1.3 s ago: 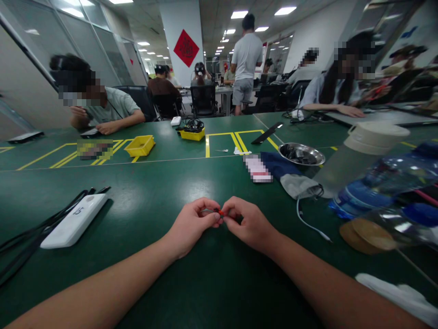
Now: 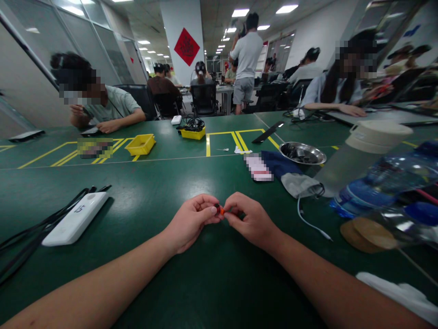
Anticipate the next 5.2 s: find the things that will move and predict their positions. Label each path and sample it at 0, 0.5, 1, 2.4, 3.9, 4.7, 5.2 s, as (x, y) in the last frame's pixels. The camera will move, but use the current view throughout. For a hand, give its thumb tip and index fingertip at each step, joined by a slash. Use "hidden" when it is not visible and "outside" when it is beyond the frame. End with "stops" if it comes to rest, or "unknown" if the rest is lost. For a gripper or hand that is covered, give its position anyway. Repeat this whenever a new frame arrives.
right hand: (230, 216)/(226, 215) (228, 214)/(225, 211) (227, 214)/(225, 210) (227, 215)/(225, 211) (228, 213)/(224, 213) (230, 211)/(223, 199) (231, 213)/(223, 199)

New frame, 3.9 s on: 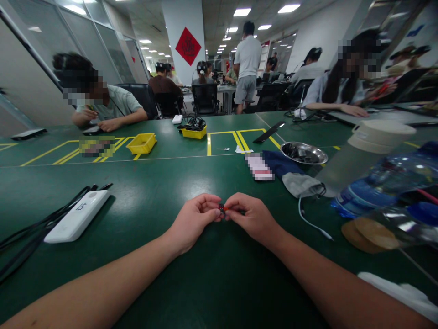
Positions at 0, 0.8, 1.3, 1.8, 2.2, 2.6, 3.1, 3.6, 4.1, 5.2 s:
right hand: (229, 212)/(225, 212) (231, 210)/(224, 198) (232, 212)/(224, 197) (231, 212)/(223, 198) (231, 211)/(224, 198) (230, 209)/(224, 206) (231, 211)/(225, 206) (231, 214)/(221, 207) (235, 207)/(225, 203) (229, 210)/(224, 205)

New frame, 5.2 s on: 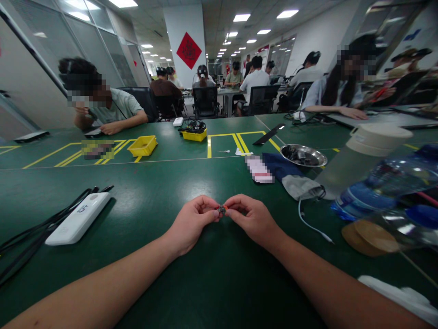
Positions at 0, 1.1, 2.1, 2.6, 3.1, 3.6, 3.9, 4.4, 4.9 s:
small dark and pink component with metal parts: (221, 211) (222, 217) (211, 205) hidden hidden hidden hidden (229, 209) (225, 210)
small orange plastic piece: hidden (223, 220) (211, 210) hidden hidden hidden hidden (231, 212) hidden
left hand: (221, 214)/(219, 208) (221, 213)/(225, 202) (212, 200)/(217, 201) (221, 217)/(217, 211) (169, 205)/(169, 205) (131, 190)/(139, 186) (200, 189)/(207, 186) (218, 213)/(231, 195) (222, 212)/(228, 210)
right hand: (229, 212)/(225, 207) (225, 223)/(217, 210) (229, 210)/(226, 193) (232, 206)/(228, 196) (230, 209)/(225, 202) (229, 210)/(223, 209) (236, 204)/(230, 202) (240, 208)/(230, 197) (231, 215)/(233, 213)

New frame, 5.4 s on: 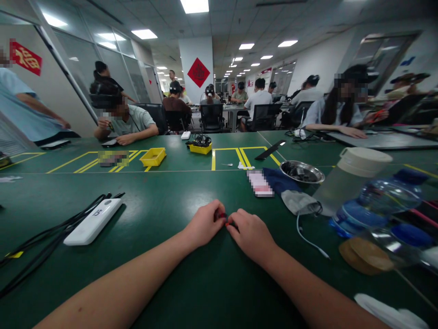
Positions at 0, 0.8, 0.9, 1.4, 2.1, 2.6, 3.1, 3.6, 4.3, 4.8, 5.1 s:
left hand: (222, 220)/(225, 215) (228, 220)/(230, 213) (227, 219)/(229, 213) (230, 216)/(232, 211) (226, 211)/(229, 206) (227, 212)/(229, 208) (229, 214)/(230, 209) (226, 211)/(228, 207) (228, 215)/(229, 207) (225, 210)/(228, 207) (226, 211)/(229, 207)
right hand: (230, 226)/(232, 226) (232, 219)/(227, 216) (231, 220)/(226, 214) (234, 216)/(232, 216) (236, 211)/(233, 210) (236, 213)/(232, 211) (236, 213)/(232, 211) (234, 214)/(233, 212) (235, 214)/(233, 210) (237, 209)/(232, 210) (237, 211)/(233, 210)

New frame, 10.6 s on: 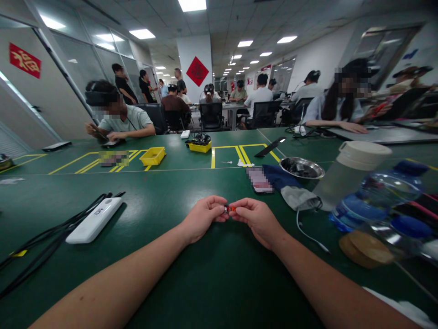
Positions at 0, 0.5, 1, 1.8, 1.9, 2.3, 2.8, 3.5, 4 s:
right hand: (237, 210)/(233, 207) (238, 208)/(236, 201) (248, 201)/(258, 187) (241, 204)/(237, 199) (238, 207)/(235, 204) (235, 208)/(233, 205) (238, 208)/(236, 205) (235, 212)/(232, 208) (235, 213)/(232, 207)

